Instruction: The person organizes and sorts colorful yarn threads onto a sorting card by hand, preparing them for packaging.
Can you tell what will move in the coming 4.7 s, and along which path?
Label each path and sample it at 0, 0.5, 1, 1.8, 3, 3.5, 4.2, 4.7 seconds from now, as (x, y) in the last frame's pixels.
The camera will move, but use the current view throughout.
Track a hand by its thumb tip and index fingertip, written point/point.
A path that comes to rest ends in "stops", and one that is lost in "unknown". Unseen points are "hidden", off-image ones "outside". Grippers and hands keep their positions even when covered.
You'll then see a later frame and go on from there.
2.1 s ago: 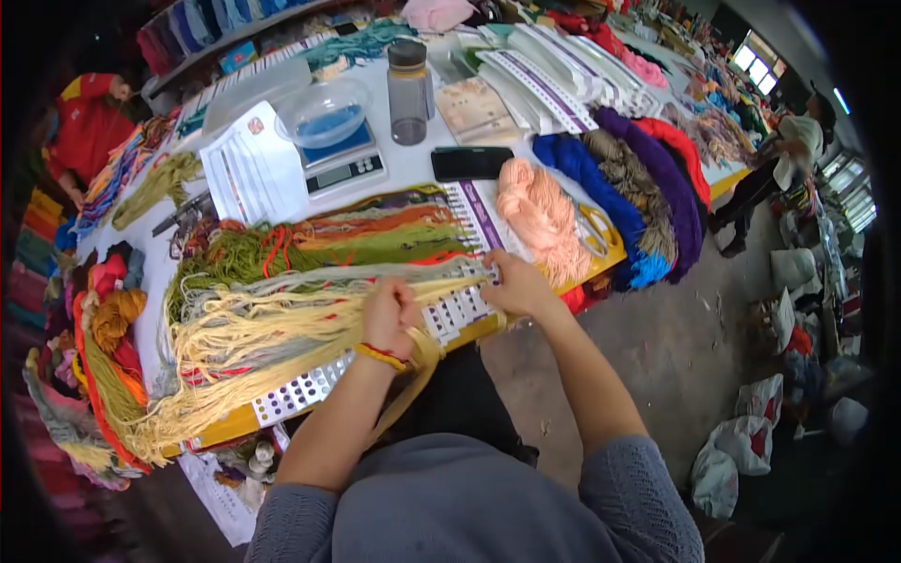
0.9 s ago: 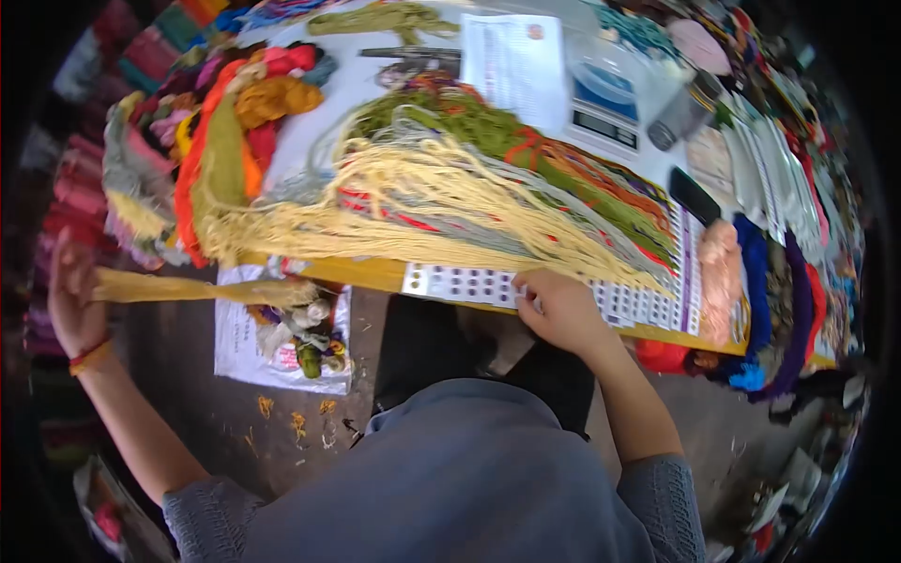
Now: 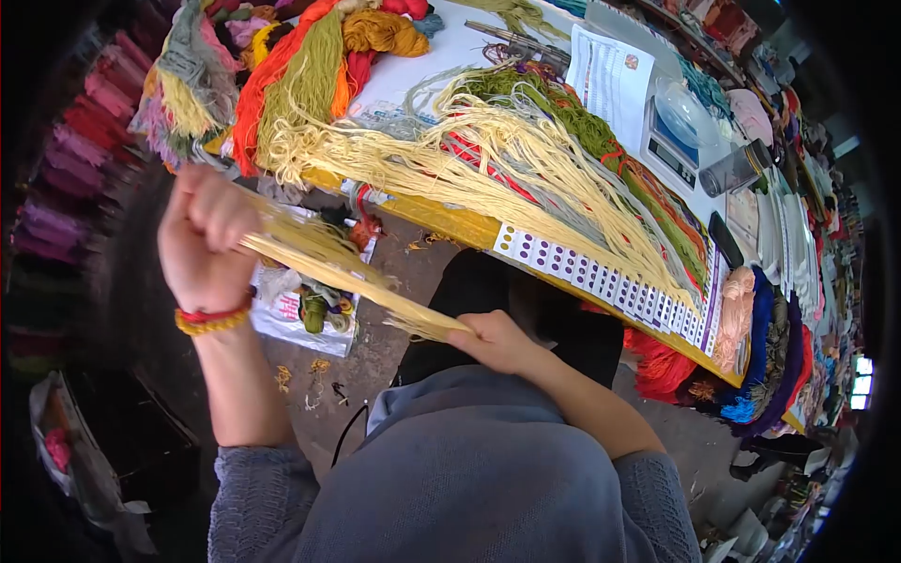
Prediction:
small pale yellow yarn bundle: (321, 266) (327, 277) (416, 299) (479, 256) (594, 197) (554, 204) (516, 311) (518, 292)
left hand: (195, 169)/(190, 196) (103, 214)/(102, 242) (285, 203)/(291, 214) (589, 137)/(613, 165) (719, 141)/(730, 162) (633, 129)/(660, 147) (626, 338)/(600, 364) (607, 278)/(616, 291)
right hand: (449, 337)/(461, 342) (522, 306)/(531, 320) (527, 324)/(534, 320) (598, 324)/(596, 309) (656, 288)/(644, 310) (640, 308)/(625, 317) (604, 307)/(582, 292) (617, 311)/(620, 300)

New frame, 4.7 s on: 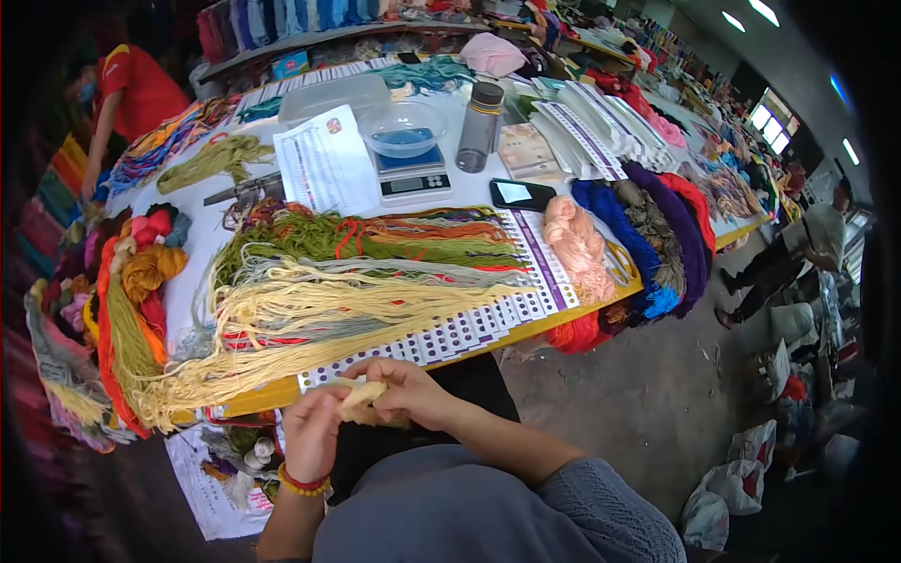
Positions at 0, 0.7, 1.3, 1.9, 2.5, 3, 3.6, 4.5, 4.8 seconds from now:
small pale yellow yarn bundle: (363, 400) (331, 432) (233, 491) (200, 505) (231, 477) stops
left hand: (331, 400)/(355, 397) (252, 430)/(255, 445) (146, 541)/(151, 536) (155, 491)/(150, 482) (309, 449)/(308, 442) (304, 389)/(304, 381) (288, 363)/(292, 354) stops
right hand: (376, 405)/(374, 395) (379, 436)/(390, 422) (299, 472)/(280, 456) (270, 410)/(246, 385) (272, 407)/(249, 381) (355, 387)/(347, 378) (416, 368)/(412, 352) (396, 358)/(391, 351) (382, 358)/(377, 350)

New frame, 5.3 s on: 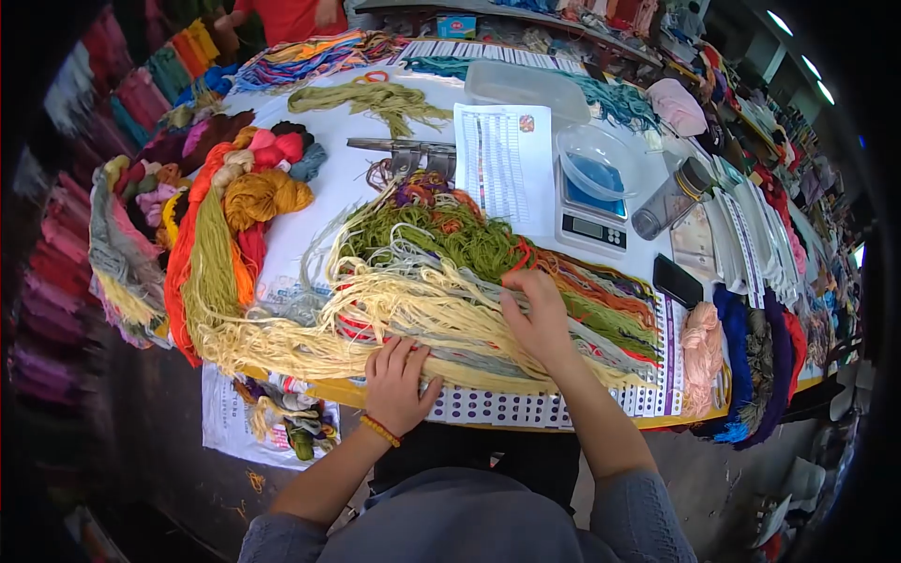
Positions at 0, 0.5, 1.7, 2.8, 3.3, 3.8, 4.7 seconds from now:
large red-orange yarn skein: (184, 239) (184, 239) (184, 239) (203, 179) (196, 179) (96, 345) (425, 415)
left hand: (436, 380)/(424, 349) (439, 379)/(425, 347) (438, 379)/(425, 347) (192, 188)/(185, 184) (182, 191)/(175, 198) (55, 371)/(58, 343) (435, 473)/(399, 423)
right hand: (509, 297)/(511, 282) (471, 191)/(479, 173) (461, 178)/(474, 164) (374, 298)/(371, 287) (375, 300)/(373, 288) (375, 300)/(376, 291) (455, 466)/(469, 415)

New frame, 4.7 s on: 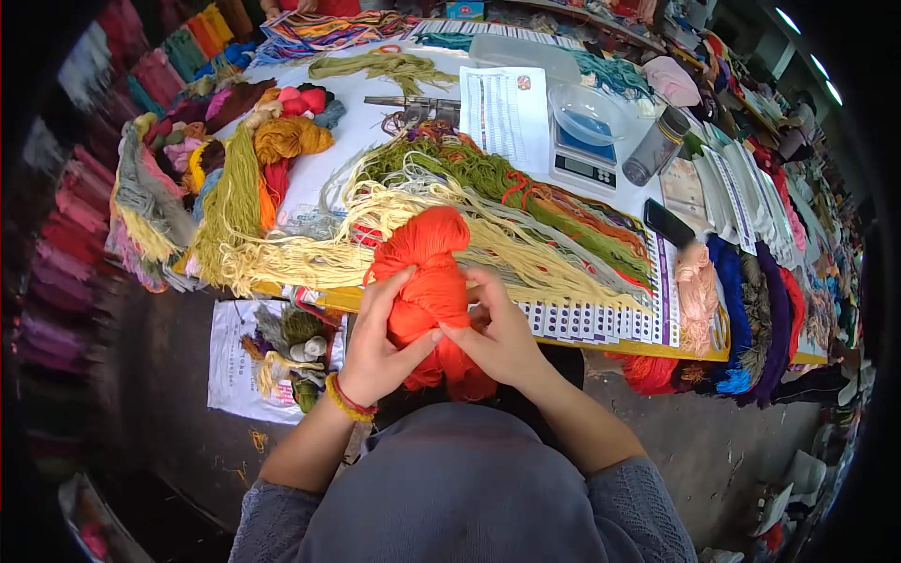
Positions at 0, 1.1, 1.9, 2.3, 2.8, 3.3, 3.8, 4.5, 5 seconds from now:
large red-orange yarn skein: (428, 293) (438, 335) (404, 293) (386, 309) (387, 309) (358, 339) (384, 337) (278, 265) (266, 296)
left hand: (435, 334)/(404, 269) (398, 393)/(391, 358) (343, 287)/(351, 270) (337, 284)/(341, 274) (364, 316)/(362, 282) (297, 310)/(312, 279) (324, 294)/(436, 317) (307, 328)/(278, 212) (141, 263)/(197, 179)
right hand: (454, 323)/(467, 271) (480, 383)/(470, 335) (448, 336)/(442, 286) (450, 310)/(406, 280) (395, 297)/(392, 292) (375, 339)/(354, 310) (363, 428)/(352, 409) (363, 282)/(355, 234) (323, 304)/(325, 260)

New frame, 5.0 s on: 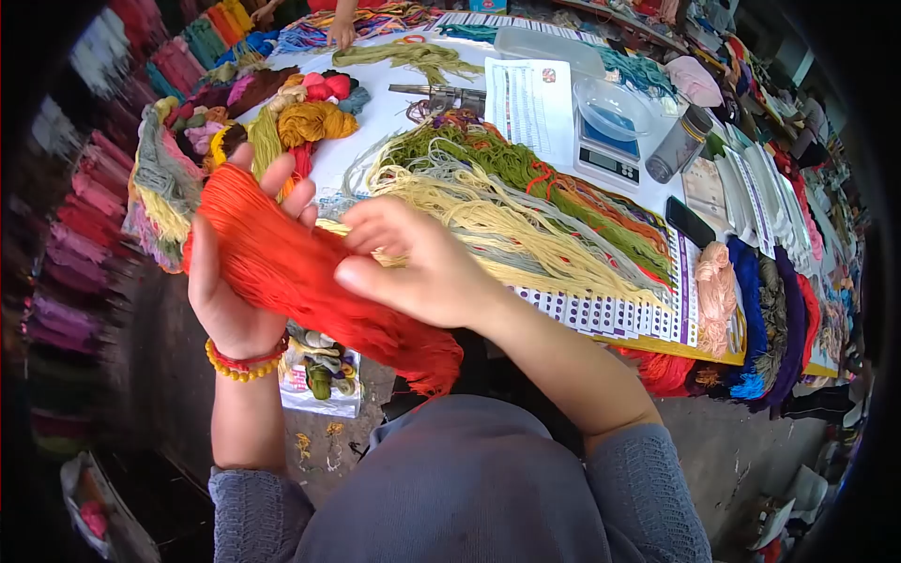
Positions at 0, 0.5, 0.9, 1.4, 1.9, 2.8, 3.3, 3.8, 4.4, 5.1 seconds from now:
large red-orange yarn skein: (289, 267) (212, 207) (244, 269) (355, 343) (360, 324) (417, 310) (427, 305) (422, 311) (387, 319) (415, 313)
left hand: (161, 224)/(224, 146) (106, 143)/(169, 90) (306, 313)/(284, 188) (311, 311)/(354, 288) (334, 306)/(375, 279) (450, 311)/(462, 288) (457, 309)/(469, 292) (447, 313)/(464, 295) (418, 330)/(434, 293) (434, 316)/(459, 285)
right hand: (348, 276)/(352, 234) (437, 226)/(432, 220) (369, 293)/(370, 241) (373, 390)/(372, 375) (449, 350)/(445, 338) (458, 321)/(460, 316) (465, 322)/(468, 316) (460, 325)/(462, 323) (435, 350)/(427, 315) (451, 317)/(451, 305)

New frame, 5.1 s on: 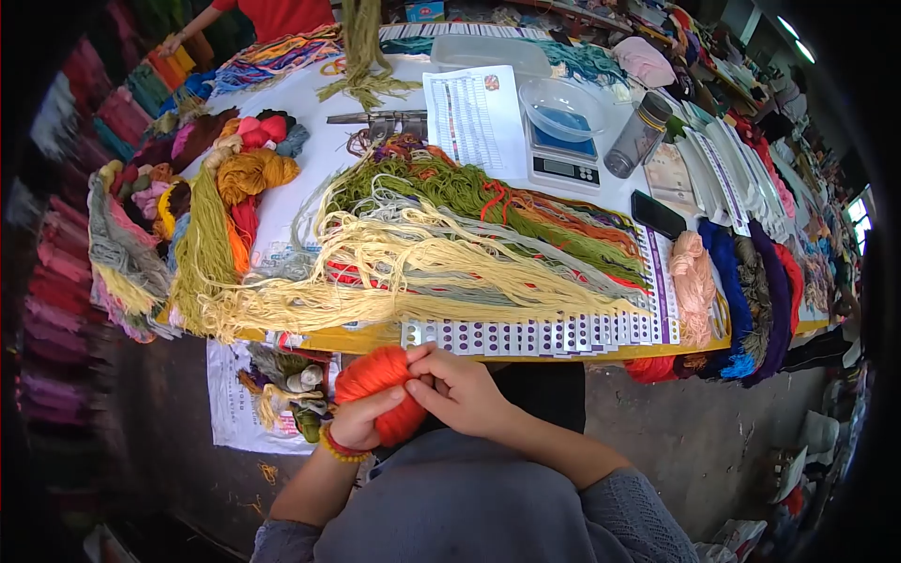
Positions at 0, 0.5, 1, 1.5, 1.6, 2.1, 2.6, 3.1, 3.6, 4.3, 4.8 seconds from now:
large red-orange yarn skein: (379, 386) (384, 372) (384, 371) (388, 372) stops
left hand: (398, 388)/(420, 347) (411, 369)/(415, 339) (414, 367)/(419, 338) (421, 369)/(419, 335) (421, 370)/(420, 335) (424, 371)/(421, 339) (424, 369)/(424, 340) (426, 371)/(425, 340) (428, 372)/(426, 338) (424, 367)/(425, 336) (426, 364)/(427, 335)
right hand: (416, 383)/(414, 371) (426, 378)/(426, 375) (436, 379)/(430, 380) (437, 384)/(433, 384) (438, 385)/(433, 383) (436, 388)/(434, 386) (438, 388)/(436, 389) (438, 389)/(437, 388) (440, 388)/(439, 387) (441, 386)/(439, 382) (444, 381)/(439, 381)

